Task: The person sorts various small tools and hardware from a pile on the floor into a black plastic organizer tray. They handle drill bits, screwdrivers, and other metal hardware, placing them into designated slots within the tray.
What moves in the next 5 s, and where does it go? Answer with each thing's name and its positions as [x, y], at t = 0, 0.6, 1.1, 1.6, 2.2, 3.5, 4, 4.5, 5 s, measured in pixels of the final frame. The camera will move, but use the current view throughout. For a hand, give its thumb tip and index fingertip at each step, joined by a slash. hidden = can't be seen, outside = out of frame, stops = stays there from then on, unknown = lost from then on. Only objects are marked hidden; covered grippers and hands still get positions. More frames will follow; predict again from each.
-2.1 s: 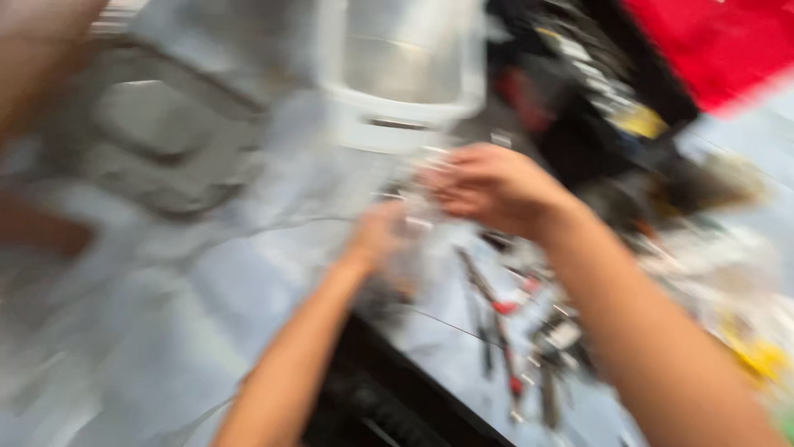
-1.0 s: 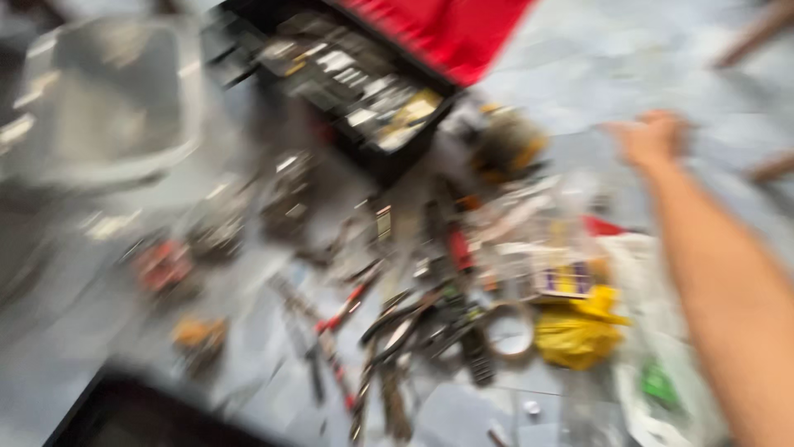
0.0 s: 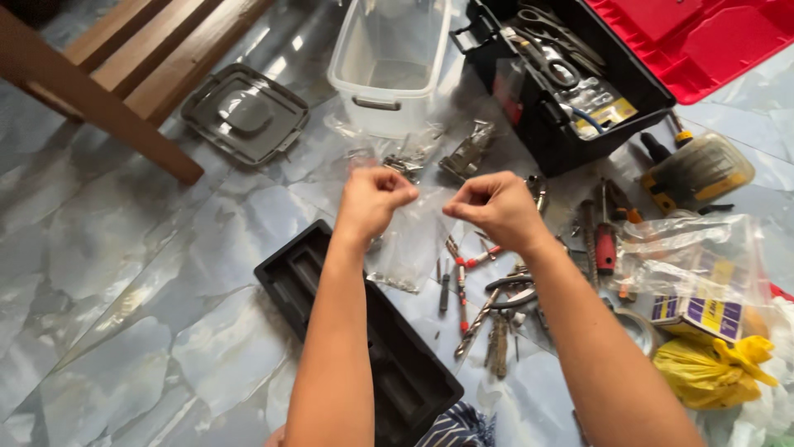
small clear bag with a few tiny screws: [403, 242] [428, 269] [429, 283] [410, 292] [405, 288] [410, 261] [400, 247] [405, 247] [421, 242]
small thin screw: hidden hidden hidden hidden hidden [417, 351] [417, 351] [432, 306] [453, 248]
left hand: [415, 190]/[411, 190] [420, 244]/[411, 251] [416, 254]/[409, 261] [409, 254]/[406, 260] [398, 244]/[393, 255] [380, 234]/[377, 245] [380, 230]/[374, 234] [381, 243]/[393, 226] [402, 246]/[416, 209]
right hand: [444, 209]/[450, 211] [466, 239]/[477, 242] [453, 284]/[467, 291] [423, 260]/[414, 261] [418, 264]/[400, 258] [444, 234]/[444, 237] [457, 228]/[455, 222] [427, 346]/[429, 343] [469, 244]/[469, 241]

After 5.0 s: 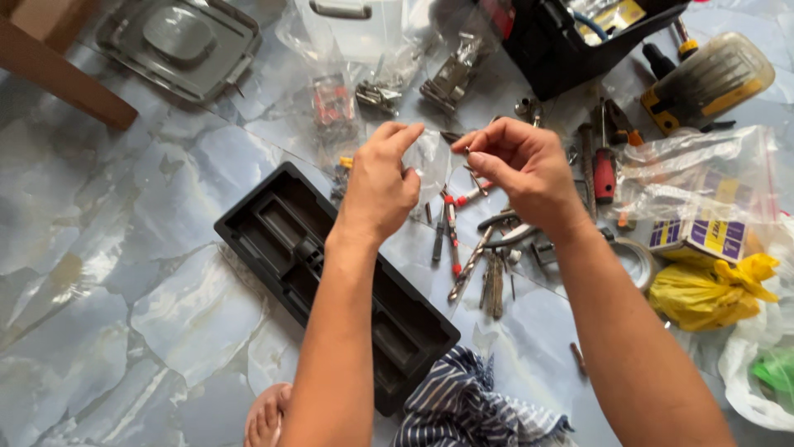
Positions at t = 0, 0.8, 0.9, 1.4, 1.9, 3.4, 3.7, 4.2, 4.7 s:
small clear bag with a few tiny screws: [426, 164] [416, 183] [414, 184] [399, 157] [394, 167] hidden [378, 164] [371, 146] [362, 146]
small thin screw: hidden hidden hidden hidden hidden [508, 110] [512, 94] hidden hidden
left hand: [405, 169]/[418, 126] [403, 190]/[419, 140] [398, 188]/[416, 143] [376, 170]/[387, 123] [375, 177]/[386, 132] [415, 205]/[430, 165] [365, 167]/[375, 116] [362, 166]/[366, 116] [355, 166]/[359, 121]
right hand: [479, 161]/[478, 159] [429, 164]/[423, 151] [430, 168]/[419, 155] [464, 226]/[463, 218] [460, 243]/[458, 235] [523, 109]/[531, 108] [528, 91]/[533, 90] outside [503, 11]/[503, 4]

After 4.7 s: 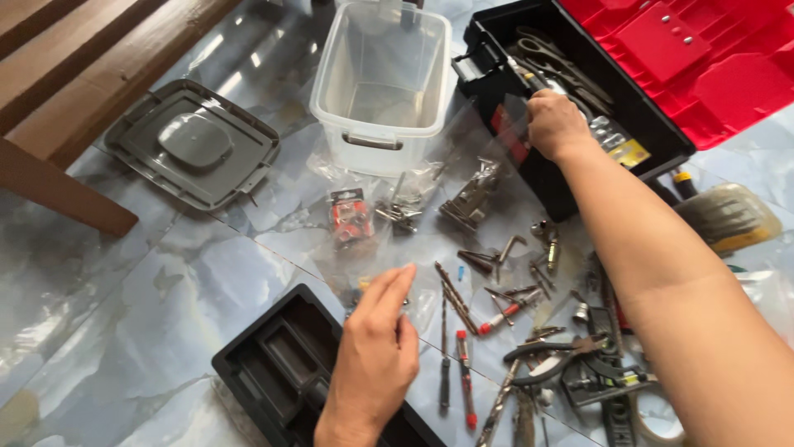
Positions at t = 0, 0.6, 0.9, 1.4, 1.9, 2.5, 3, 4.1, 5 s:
small clear bag with a few tiny screws: [418, 302] [430, 292] [436, 287] stops
clear bag of metal hinges: [473, 195] [458, 200] [469, 190] [461, 208] [454, 207] [451, 210] [459, 202] [425, 238] [413, 220]
small blue wall plug: [460, 272] [460, 272] [460, 272] [460, 272] [460, 272] hidden hidden [400, 228] hidden
left hand: [402, 315]/[410, 263] [406, 234]/[411, 203] [461, 124]/[476, 111] [495, 172]/[469, 165] [477, 134]/[472, 138] [485, 158]/[471, 152] [473, 130]/[455, 130] [449, 138]/[435, 133] [424, 117]/[412, 117]
right hand: [528, 125]/[529, 120] [506, 134]/[507, 122] [509, 137]/[510, 128] [518, 117]/[526, 105] [511, 138]/[509, 131] [532, 140]/[533, 128] [509, 132]/[499, 113] [420, 223]/[423, 217] [531, 283]/[532, 276]

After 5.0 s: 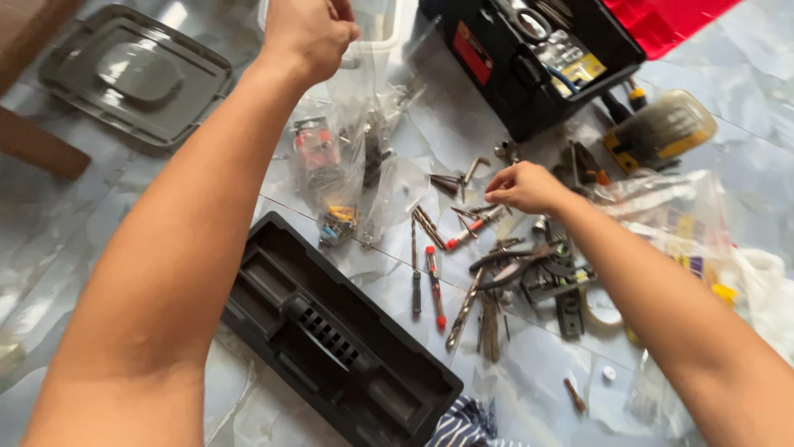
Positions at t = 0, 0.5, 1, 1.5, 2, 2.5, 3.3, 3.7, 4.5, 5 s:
handful of long screws and bolts: hidden hidden hidden hidden hidden [507, 185] [496, 191] [512, 196] [546, 206] [545, 208]
small black screwdriver: [417, 291] [417, 291] [404, 290] [390, 290] [377, 290] [374, 283] [394, 290] stops
left hand: [357, 30]/[346, 32] [405, 50]/[395, 45] [431, 274]/[417, 275] [417, 279]/[403, 278] [411, 304]/[403, 308] [382, 299]/[366, 298] [447, 220]/[455, 210] [449, 210]/[454, 207] [480, 244]/[482, 241] [499, 218]/[494, 222]
right hand: [488, 199]/[490, 192] [472, 172]/[470, 175] [428, 186]/[429, 181] [436, 203]/[437, 207] [452, 211]/[454, 204] [493, 194]/[494, 191] [489, 198]/[487, 193] [497, 242]/[493, 237] [541, 184]/[536, 190] [537, 183]/[527, 193]

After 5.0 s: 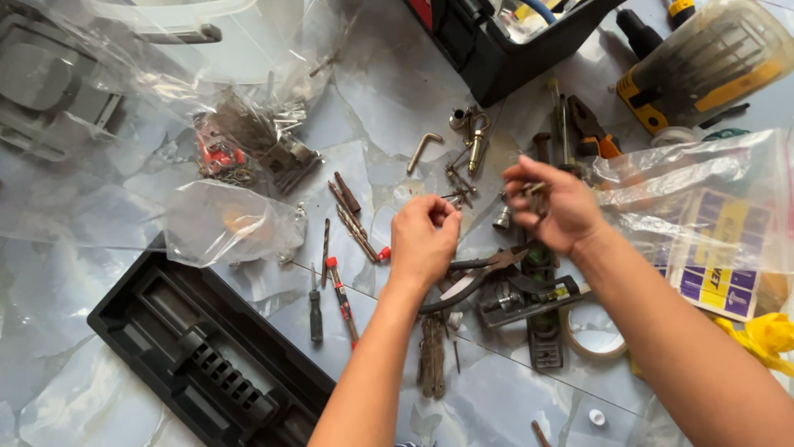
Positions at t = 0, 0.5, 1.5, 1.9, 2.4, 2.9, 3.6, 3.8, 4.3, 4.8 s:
handful of long screws and bolts: [535, 199] [529, 194] [518, 184] [481, 194] hidden hidden [454, 76] [394, 48] [288, 48] [270, 6]
brass anchor bolt: [476, 151] [476, 151] [476, 151] [476, 151] [472, 168] [465, 156] stops
left hand: [460, 218]/[455, 222] [438, 228]/[431, 204] [470, 162]/[462, 166] [468, 234]/[459, 184] [422, 352]/[415, 316] [418, 376]/[414, 341] outside [100, 64]/[106, 68] [171, 57]/[185, 72] [216, 61]/[221, 62]
right hand: [523, 163]/[509, 178] [469, 176]/[480, 179] [504, 156]/[501, 163] [462, 169]/[463, 179] [456, 134]/[483, 136] [471, 130]/[486, 135] [458, 50]/[456, 77] [391, 10]/[397, 44] [288, 8]/[269, 29] outside

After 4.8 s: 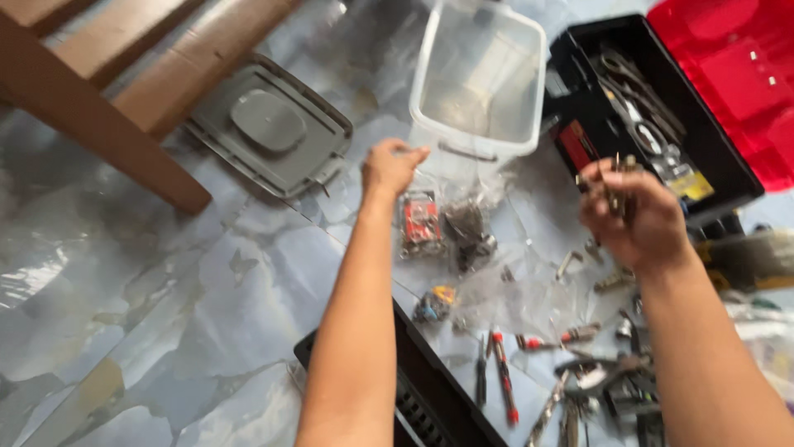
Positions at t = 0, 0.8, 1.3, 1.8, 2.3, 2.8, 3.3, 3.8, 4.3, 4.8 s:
clear bag of silver screws: [486, 195] [486, 195] [500, 196] [538, 183] [570, 171] [573, 206] [564, 215] [570, 219] [571, 220] [612, 237]
handful of long screws and bolts: [613, 189] [620, 215] [626, 254] [665, 292] [721, 248] [669, 180] [701, 185] [654, 187] [668, 189] [703, 183]
left hand: [427, 154]/[406, 148] [474, 131]/[463, 132] [570, 73]/[556, 64] [531, 171]/[514, 130] [589, 146]/[589, 144] [617, 191]/[613, 181] [620, 185]/[614, 181] [629, 180]/[625, 174] [623, 182]/[621, 182] [644, 192]/[645, 196]
right hand: [618, 178]/[593, 175] [614, 200]/[606, 197] [625, 234]/[609, 232] [692, 272]/[656, 272] [707, 231]/[702, 232] [639, 171]/[649, 187] [662, 180]/[681, 191] [625, 198]/[635, 209] [636, 197]/[651, 212] [697, 146]/[683, 163]

